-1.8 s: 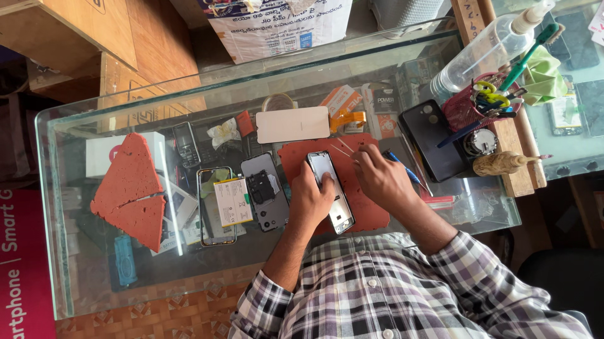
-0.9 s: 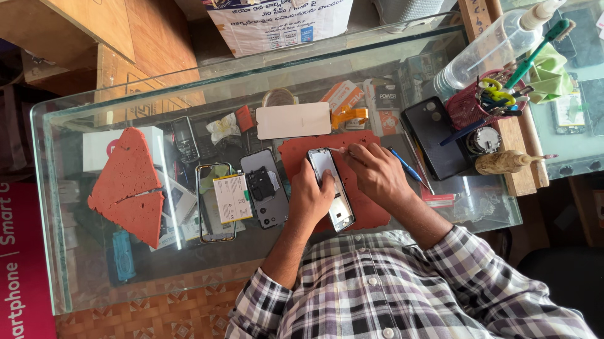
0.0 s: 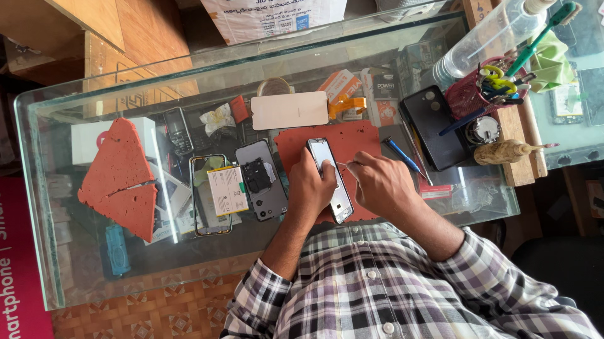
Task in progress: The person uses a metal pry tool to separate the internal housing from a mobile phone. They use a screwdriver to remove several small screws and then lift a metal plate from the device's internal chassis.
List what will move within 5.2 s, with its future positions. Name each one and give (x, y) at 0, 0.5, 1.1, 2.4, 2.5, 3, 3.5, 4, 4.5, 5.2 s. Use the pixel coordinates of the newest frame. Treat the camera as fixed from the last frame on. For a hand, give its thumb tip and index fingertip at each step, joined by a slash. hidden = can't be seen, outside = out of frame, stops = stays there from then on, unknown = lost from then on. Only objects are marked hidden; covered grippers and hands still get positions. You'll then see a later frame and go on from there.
thin metal pry tool: (360, 167) (375, 199) (384, 163) (357, 165) (353, 163) (353, 164) (353, 165) stops
right hand: (364, 177)/(351, 166) (380, 211)/(366, 198) (395, 180)/(387, 163) (341, 157)/(343, 154) (337, 153)/(337, 150) (337, 156)/(338, 151) (337, 158)/(340, 155) (336, 159)/(338, 156) (336, 159)/(340, 156) (339, 165)/(346, 165)

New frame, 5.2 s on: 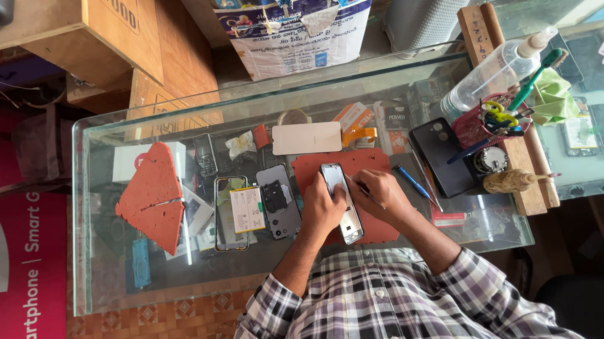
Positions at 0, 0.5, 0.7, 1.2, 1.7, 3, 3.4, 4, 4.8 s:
thin metal pry tool: (364, 191) (373, 212) (379, 224) (391, 251) (370, 202) stops
right hand: (353, 186)/(359, 186) (357, 206)/(368, 206) (364, 220)/(372, 219) (376, 247)/(378, 244) (355, 196)/(364, 197) (356, 200)/(357, 191) (357, 197)/(359, 192) (359, 197)/(361, 193) (356, 194)/(358, 188)

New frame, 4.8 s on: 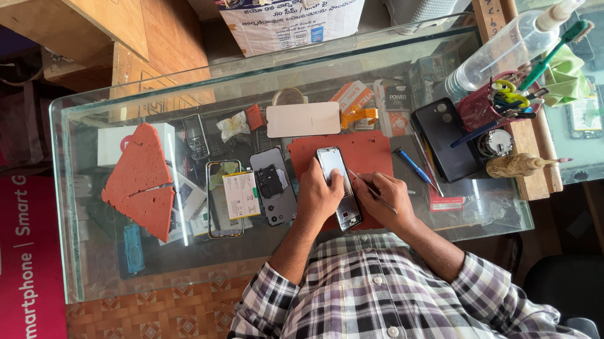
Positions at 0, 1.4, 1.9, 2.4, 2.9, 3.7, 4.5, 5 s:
left hand: (336, 171)/(331, 170) (337, 170)/(329, 171) (337, 169)/(329, 170) (337, 169)/(330, 169) (336, 169)/(329, 168) (336, 170)/(329, 167) (337, 169)/(329, 166) (331, 177)/(321, 143)
right hand: (357, 183)/(359, 177) (359, 181)/(359, 173) (355, 185)/(356, 174) (356, 188)/(358, 182) (361, 184)/(365, 189) (354, 183)/(360, 184) (358, 190)/(362, 189) (360, 195)/(363, 193)

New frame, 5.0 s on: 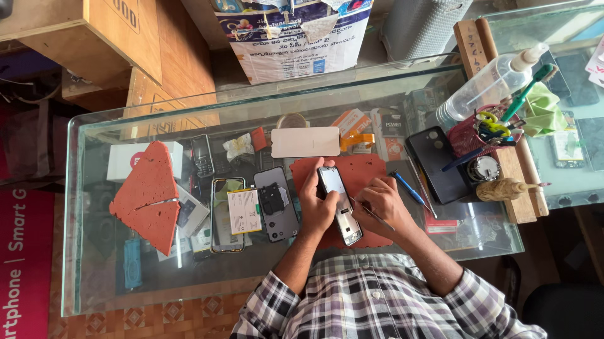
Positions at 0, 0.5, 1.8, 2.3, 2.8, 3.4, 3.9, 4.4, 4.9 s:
right hand: (359, 210)/(362, 207) (354, 203)/(356, 200) (354, 200)/(354, 197) (355, 200)/(358, 196) (355, 199)/(358, 199) (350, 207)/(351, 199) (354, 199)/(357, 197) stops

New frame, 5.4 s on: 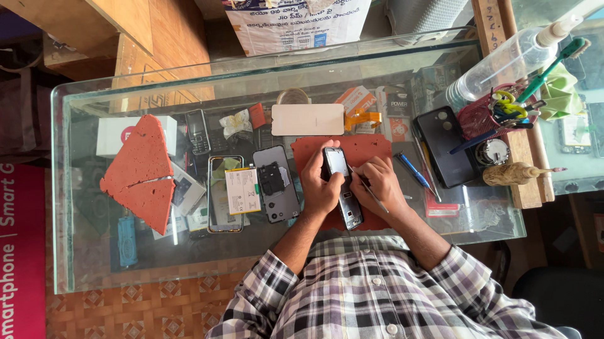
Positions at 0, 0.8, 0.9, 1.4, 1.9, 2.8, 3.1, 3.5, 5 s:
thin metal pry tool: (369, 190) (369, 187) (368, 185) (365, 174) (364, 171) (365, 172) (366, 173) (365, 172) (385, 226)
right hand: (356, 179)/(360, 177) (354, 176)/(359, 176) (354, 175)/(358, 173) (350, 162)/(349, 155) (349, 162)/(347, 154) (350, 160)/(349, 156) (350, 160)/(350, 155) (351, 162)/(351, 157) (366, 215)/(371, 216)

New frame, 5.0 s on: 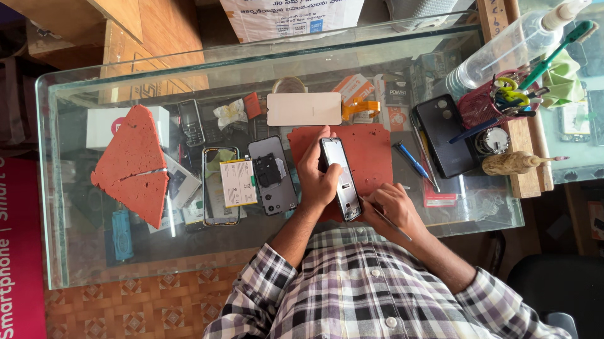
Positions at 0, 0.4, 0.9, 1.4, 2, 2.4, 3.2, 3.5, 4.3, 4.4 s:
thin metal pry tool: (385, 218) (397, 233) (393, 234) (385, 240) (390, 233) (388, 230) (385, 226) (383, 227) (379, 218) (381, 218)
right hand: (366, 207)/(370, 208) (375, 219)/(373, 216) (374, 220)/(371, 215) (366, 221)/(365, 215) (370, 213)/(370, 210) (369, 214)/(367, 208) (368, 210)/(370, 208) (365, 213)/(369, 210) (362, 204)/(366, 203) (361, 203)/(368, 203)

